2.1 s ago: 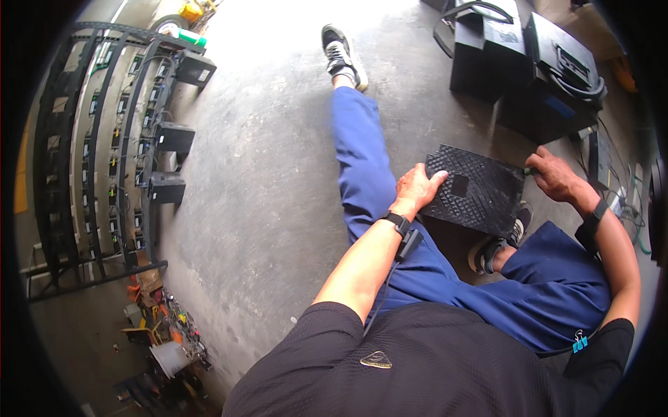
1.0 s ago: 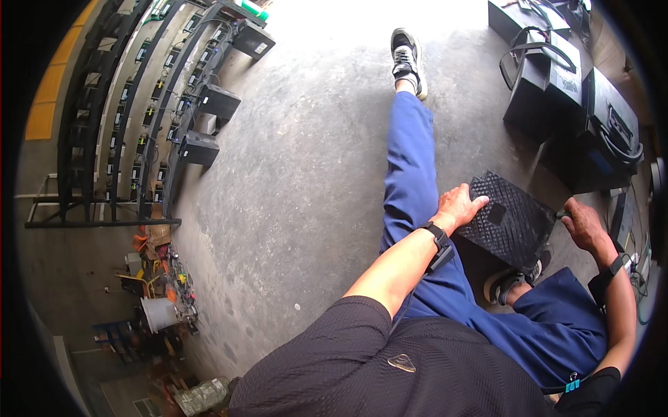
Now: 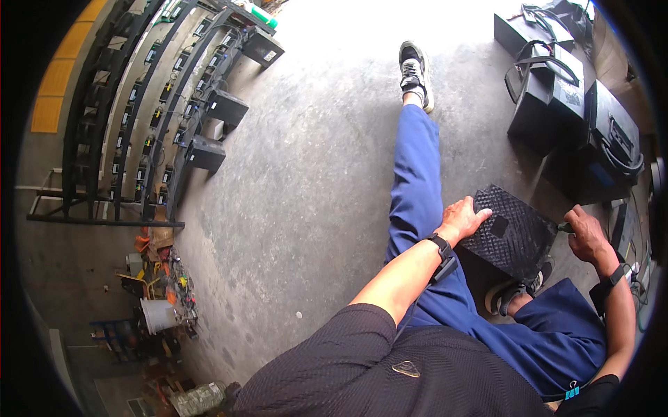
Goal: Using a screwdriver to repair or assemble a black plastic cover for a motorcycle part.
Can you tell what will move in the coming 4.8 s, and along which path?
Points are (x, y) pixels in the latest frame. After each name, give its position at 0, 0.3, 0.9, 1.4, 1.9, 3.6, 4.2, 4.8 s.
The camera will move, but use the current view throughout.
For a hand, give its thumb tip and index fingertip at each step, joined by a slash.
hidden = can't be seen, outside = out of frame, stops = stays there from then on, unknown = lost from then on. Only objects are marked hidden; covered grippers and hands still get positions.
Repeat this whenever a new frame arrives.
right hand: (569, 233)/(571, 222) (568, 231)/(570, 224) (574, 233)/(571, 220) (568, 233)/(570, 222) (577, 239)/(576, 227) (568, 232)/(568, 226) (567, 237)/(566, 220) (562, 221)/(568, 220)

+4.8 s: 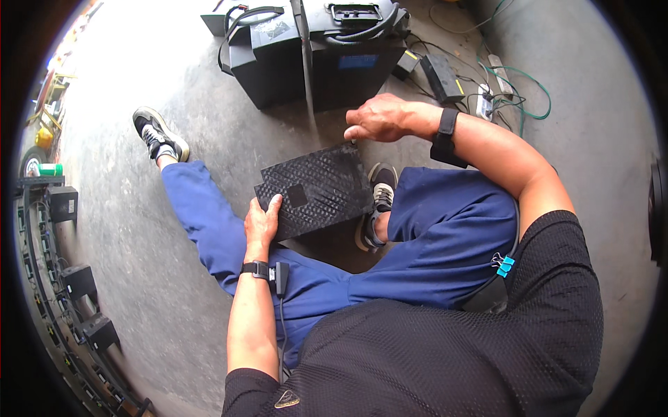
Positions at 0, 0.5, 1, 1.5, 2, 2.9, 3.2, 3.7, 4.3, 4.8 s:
right hand: (349, 136)/(359, 127) (363, 135)/(351, 127) (347, 131)/(359, 122) (376, 131)/(362, 126) (371, 140)/(357, 132) (362, 142)/(355, 131) (359, 143)/(354, 131) (368, 141)/(366, 126) (363, 141)/(357, 131) (363, 137)/(361, 130)

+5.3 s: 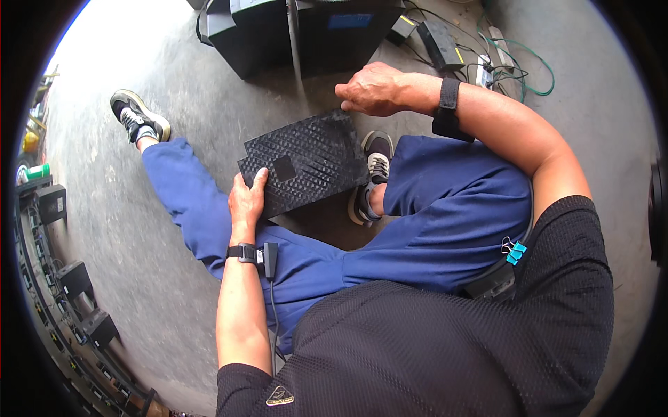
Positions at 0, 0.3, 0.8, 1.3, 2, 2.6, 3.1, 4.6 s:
right hand: (354, 112)/(356, 99) (354, 111)/(355, 98) (347, 107)/(349, 95) (361, 105)/(353, 93) (351, 106)/(345, 92) (353, 106)/(343, 90) (355, 98)/(343, 87) (355, 104)/(342, 90)

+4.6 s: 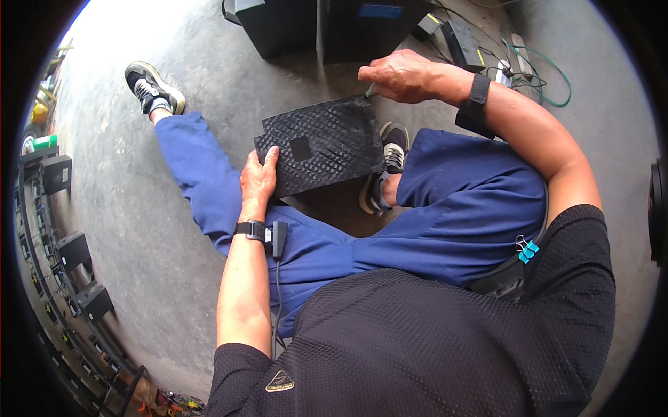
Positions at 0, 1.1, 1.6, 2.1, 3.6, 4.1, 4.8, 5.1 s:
right hand: (376, 93)/(364, 77) (377, 93)/(367, 79) (376, 91)/(375, 78) (379, 94)/(375, 81) (381, 91)/(374, 78) (370, 88)/(375, 77) (385, 94)/(388, 80) (394, 99)/(384, 84)

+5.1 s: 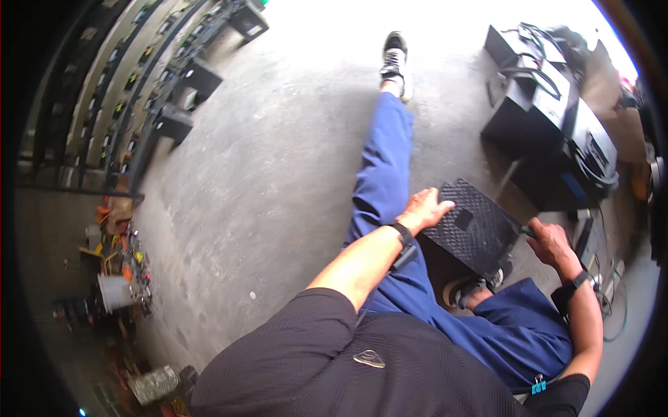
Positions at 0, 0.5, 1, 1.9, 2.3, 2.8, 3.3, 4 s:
left hand: (452, 203)/(433, 197) (445, 204)/(426, 194) (449, 193)/(439, 169) (520, 194)/(514, 179) (530, 172)/(521, 157) (529, 172)/(518, 158) (541, 184)/(532, 169) (519, 164)/(508, 148)
right hand: (530, 243)/(533, 229) (528, 235)/(535, 227) (530, 234)/(527, 224) (536, 235)/(540, 224) (540, 233)/(537, 224) (537, 231)/(534, 218) (543, 239)/(543, 230) (525, 224)/(526, 215)

